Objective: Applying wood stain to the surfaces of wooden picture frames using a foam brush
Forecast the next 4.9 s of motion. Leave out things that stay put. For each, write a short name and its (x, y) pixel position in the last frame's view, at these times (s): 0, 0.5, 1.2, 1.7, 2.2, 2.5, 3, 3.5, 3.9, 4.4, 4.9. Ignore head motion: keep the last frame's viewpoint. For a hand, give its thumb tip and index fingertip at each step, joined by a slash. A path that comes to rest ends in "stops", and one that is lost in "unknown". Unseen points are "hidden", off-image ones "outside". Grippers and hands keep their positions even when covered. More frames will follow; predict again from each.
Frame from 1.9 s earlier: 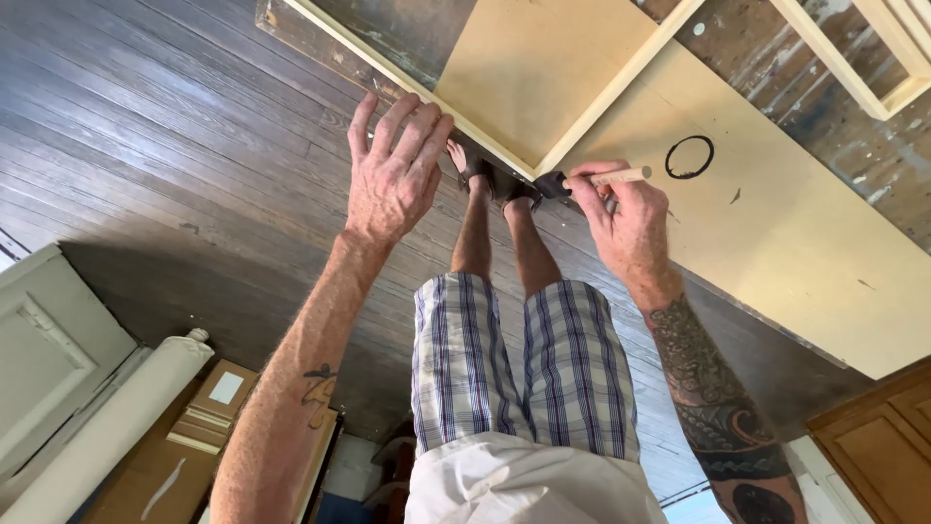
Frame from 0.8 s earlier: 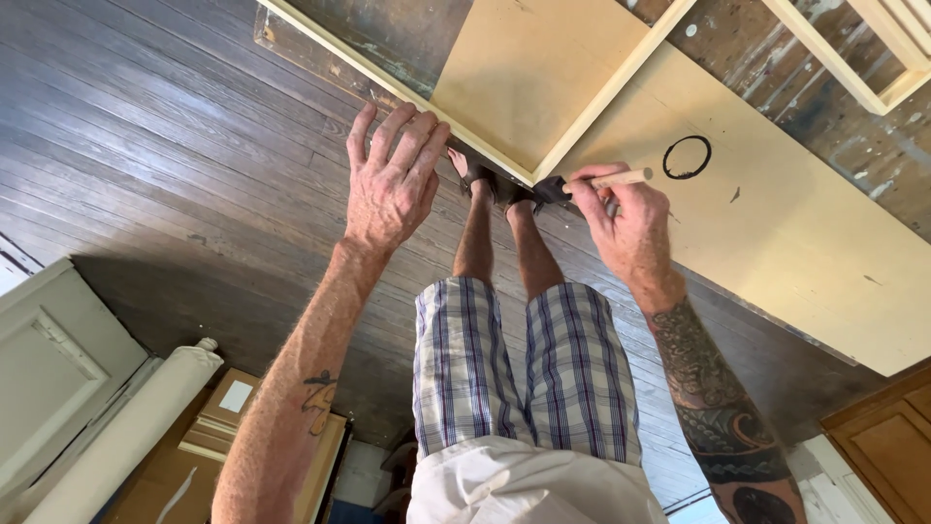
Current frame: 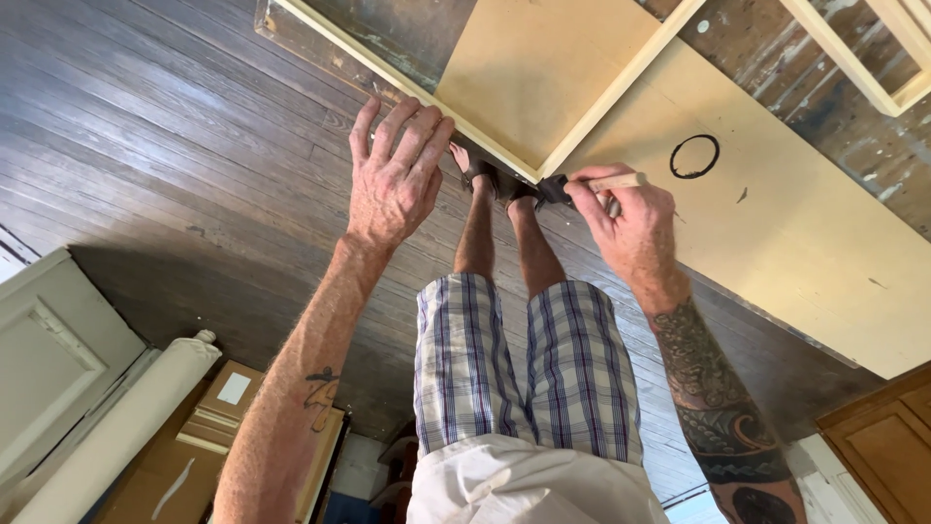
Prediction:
foam brush with wooden handle: (588, 185) (590, 183) (588, 185) (593, 174) (745, 24) (734, 45) outside outside outside outside outside
left hand: (432, 141)/(447, 120) (435, 143)/(446, 119) (428, 151)/(450, 122) (428, 153)/(450, 122) (425, 146)/(446, 121) (424, 150)/(446, 121) (424, 152)/(447, 124) (426, 152)/(445, 122) (427, 158)/(450, 123) (429, 153)/(449, 123) (444, 156)/(453, 126)
right hand: (573, 185)/(579, 176) (580, 182)/(583, 175) (579, 186)/(581, 181) (580, 179)/(584, 174) (735, 7)/(724, 13) (716, 35)/(705, 42) outside outside outside outside outside

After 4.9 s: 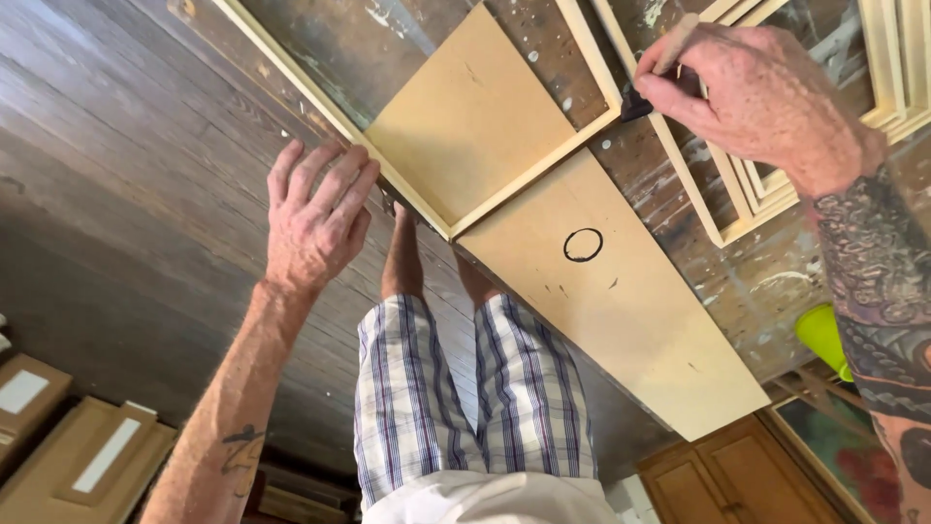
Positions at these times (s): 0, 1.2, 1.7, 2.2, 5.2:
foam brush with wooden handle: (658, 68) hidden hidden (613, 18) hidden

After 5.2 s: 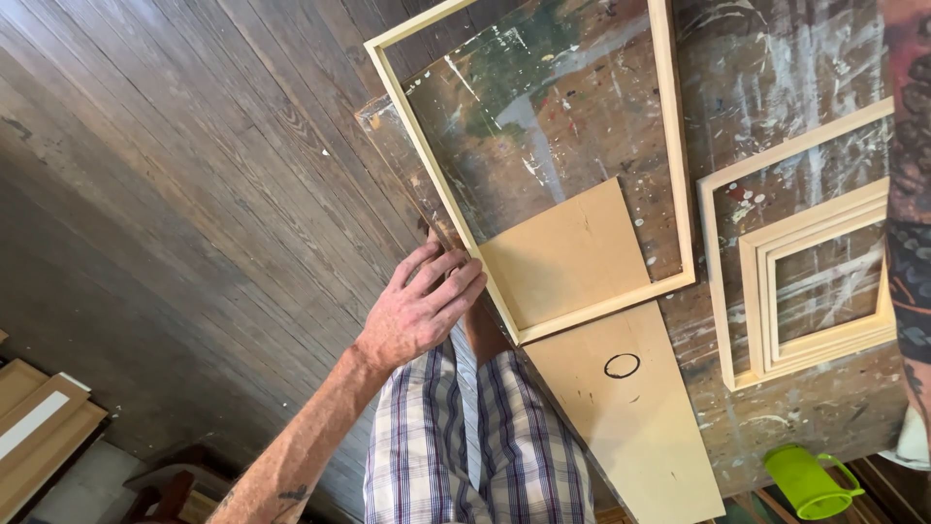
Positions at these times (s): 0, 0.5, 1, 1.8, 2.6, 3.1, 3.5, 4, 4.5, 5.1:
foam brush with wooden handle: hidden hidden (748, 88) (792, 243) (866, 352) (781, 269) (782, 251) (739, 241) (729, 318) (594, 350)
large unstained wooden frame: (822, 247) (822, 247) (822, 247) (822, 247) (822, 247) (819, 233) (839, 231) (827, 239) stops
nested set of small wooden frames: (829, 284) (829, 284) (829, 284) (829, 284) (829, 284) (834, 271) (834, 264) (828, 275) stops
left hand: (469, 296)/(485, 277) (469, 297)/(484, 279) (472, 295)/(489, 277) (474, 295)/(491, 278) (735, 375)/(742, 353) (468, 234)/(495, 198) (479, 237)/(490, 200) (479, 248)/(481, 221) (476, 258)/(473, 229) (431, 365)/(435, 359)

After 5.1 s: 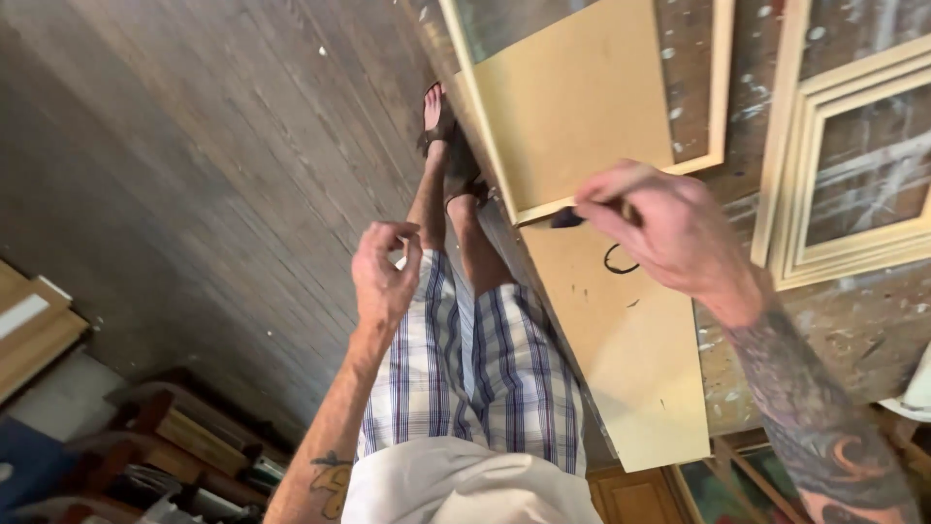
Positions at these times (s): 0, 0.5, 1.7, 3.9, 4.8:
foam brush with wooden handle: (596, 199) (499, 218) (520, 201) (464, 31) hidden
left hand: (413, 240)/(418, 234) (404, 281)/(406, 273) (406, 287)/(408, 276) (357, 242)/(364, 235) (357, 244)/(362, 232)
right hand: (589, 220)/(591, 199) (489, 231)/(510, 225) (513, 219)/(520, 213) (461, 50)/(460, 38) unknown

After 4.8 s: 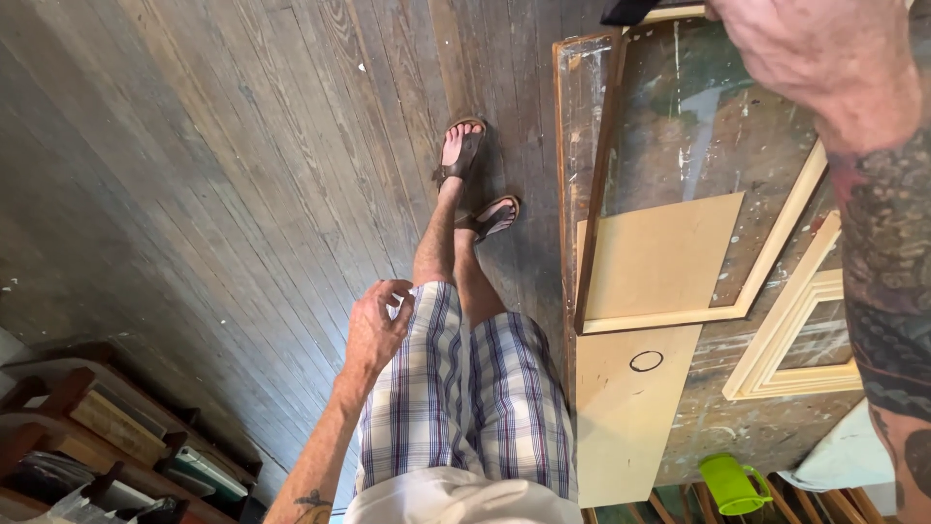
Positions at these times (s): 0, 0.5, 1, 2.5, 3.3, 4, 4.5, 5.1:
foam brush with wooden handle: hidden hidden outside outside (812, 3) outside outside outside
left hand: (408, 299)/(412, 287) (413, 300)/(417, 288) (416, 298)/(419, 291) (421, 298)/(424, 291) (426, 305)/(430, 295) stops

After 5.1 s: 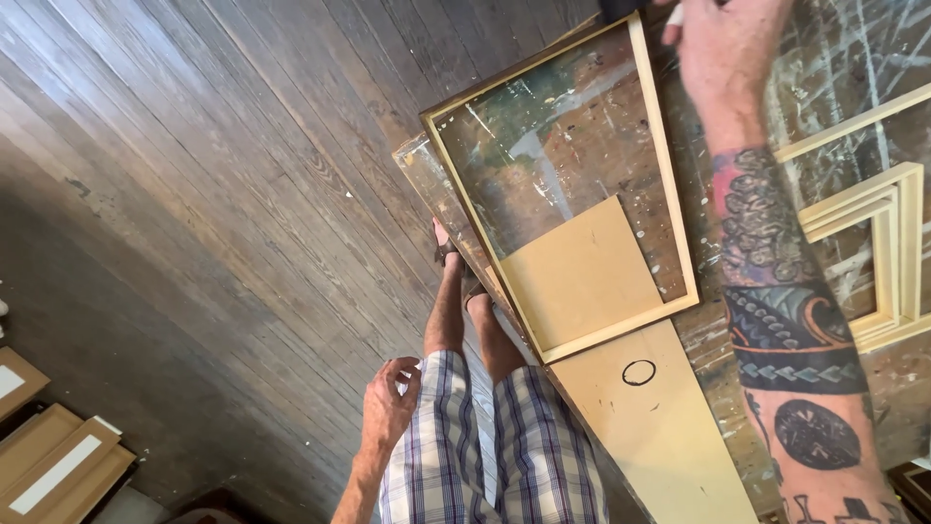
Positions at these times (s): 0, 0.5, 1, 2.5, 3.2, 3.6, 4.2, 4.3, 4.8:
foam brush with wooden handle: (626, 6) hidden hidden outside (922, 512) outside outside outside outside
large unstained wooden frame: (836, 230) (836, 230) (836, 230) (833, 248) (808, 413) outside outside outside outside
left hand: (415, 374)/(419, 365) (415, 375)/(421, 366) (413, 374)/(416, 365) (736, 327)/(702, 294) (663, 449)/(646, 408) outside/(612, 523) outside outside outside
right hand: outside outside outside (922, 251)/outside (882, 485)/(900, 494) outside outside outside outside

